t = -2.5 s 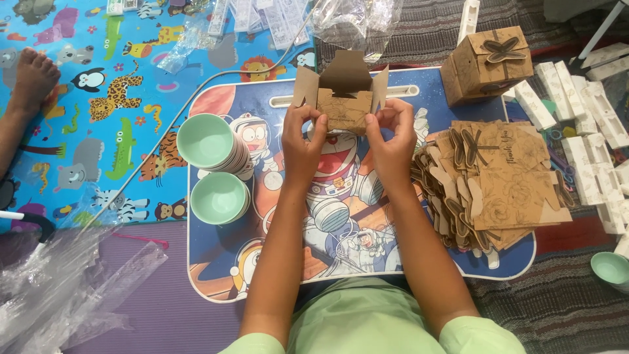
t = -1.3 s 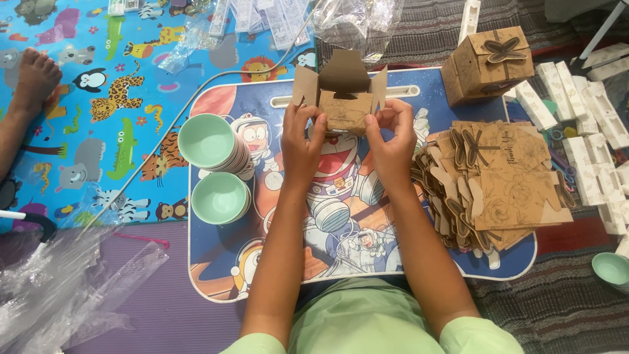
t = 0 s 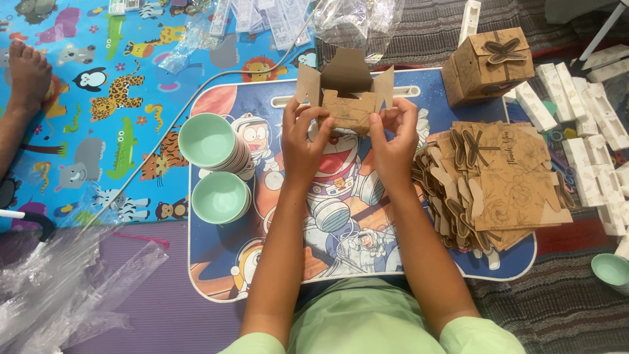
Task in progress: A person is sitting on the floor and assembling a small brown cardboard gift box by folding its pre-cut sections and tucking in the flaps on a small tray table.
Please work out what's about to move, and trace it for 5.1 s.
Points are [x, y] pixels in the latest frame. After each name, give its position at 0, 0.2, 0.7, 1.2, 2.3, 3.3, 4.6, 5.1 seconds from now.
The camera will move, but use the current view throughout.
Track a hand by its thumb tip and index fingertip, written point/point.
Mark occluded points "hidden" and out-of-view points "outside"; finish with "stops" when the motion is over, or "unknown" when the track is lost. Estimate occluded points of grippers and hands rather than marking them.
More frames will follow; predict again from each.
left hand: [331, 119]/[324, 114] [341, 124]/[326, 113] [335, 120]/[329, 114] [349, 130]/[329, 111] [349, 128]/[325, 110] [351, 130]/[325, 96] [351, 134]/[329, 102] [352, 135]/[339, 104]
right hand: [377, 115]/[389, 103] [377, 115]/[392, 101] [375, 116]/[391, 100] [367, 119]/[388, 98] [373, 121]/[387, 89] [373, 118]/[389, 90] [374, 117]/[377, 111] [376, 115]/[380, 99]

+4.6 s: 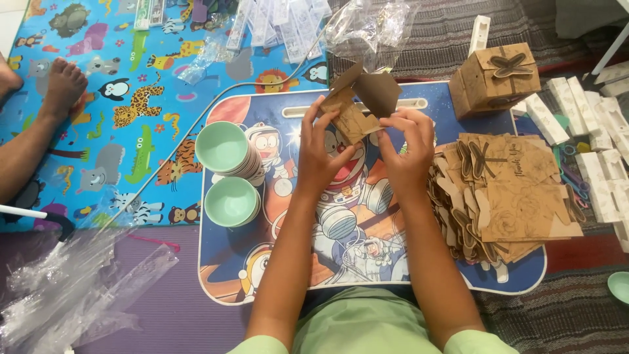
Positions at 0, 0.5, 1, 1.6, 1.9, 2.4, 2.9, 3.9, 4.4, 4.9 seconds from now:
brown cardboard gift box: [359, 103] [362, 104] [366, 107] stops
left hand: [359, 144]/[338, 112] [360, 145]/[347, 115] [359, 144]/[356, 121] [360, 144]/[359, 122] [361, 145]/[360, 123] [365, 148]/[366, 125] [366, 150]/[368, 128] [365, 151]/[369, 134] stops
right hand: [380, 128]/[383, 122] [383, 126]/[387, 111] [384, 125]/[387, 105] [381, 125]/[387, 108] [380, 125]/[388, 111] [382, 124]/[386, 113] stops

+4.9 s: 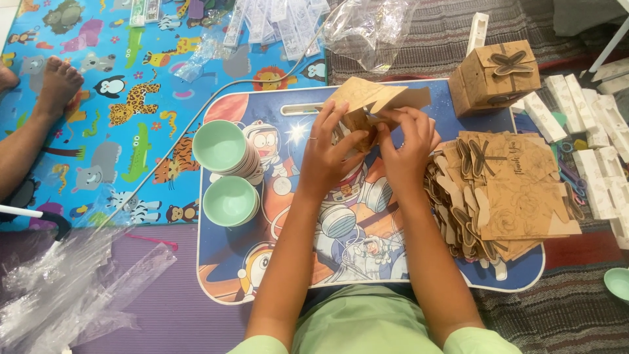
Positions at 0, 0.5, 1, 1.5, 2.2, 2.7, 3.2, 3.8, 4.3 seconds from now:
right hand: [379, 124]/[383, 115] [385, 121]/[386, 113] [386, 123]/[393, 110] [385, 121]/[396, 112] [381, 120]/[406, 109] [380, 120]/[411, 108] [379, 118]/[403, 112] [384, 119]/[396, 115] [385, 119]/[390, 114]

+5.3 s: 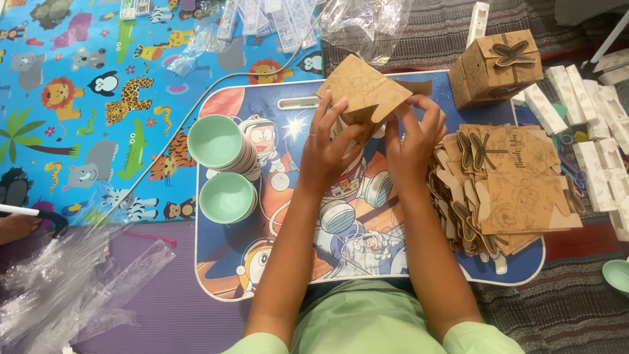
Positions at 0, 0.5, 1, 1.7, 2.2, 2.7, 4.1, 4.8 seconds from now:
left hand: [366, 132]/[362, 129] [363, 133]/[364, 130] [366, 134]/[370, 131] [361, 132]/[370, 126] [345, 124]/[338, 116] [357, 131]/[340, 106] [356, 129]/[368, 115] [354, 129]/[364, 111]
right hand: [392, 114]/[391, 106] [392, 113]/[388, 115] [393, 109]/[394, 112] [390, 111]/[391, 116] [385, 116]/[381, 114] [387, 115]/[383, 109] [378, 119]/[379, 113] [381, 116]/[378, 109]

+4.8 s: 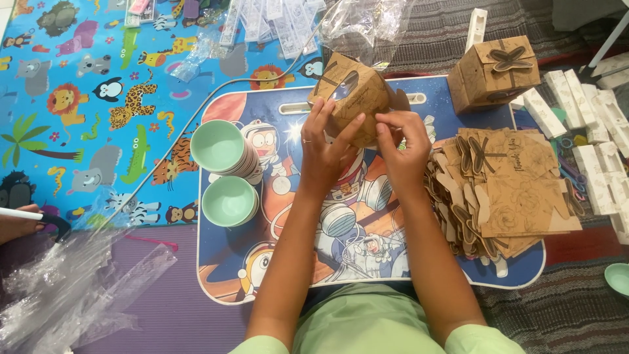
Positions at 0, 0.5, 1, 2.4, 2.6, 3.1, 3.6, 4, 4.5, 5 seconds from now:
right hand: [380, 120]/[378, 113] [407, 118]/[410, 107] [405, 119]/[411, 105] [387, 123]/[383, 113] [384, 124]/[379, 113] [386, 122]/[385, 107] [385, 122]/[389, 104] [392, 121]/[389, 104] [392, 122]/[387, 105] [391, 123]/[385, 106]

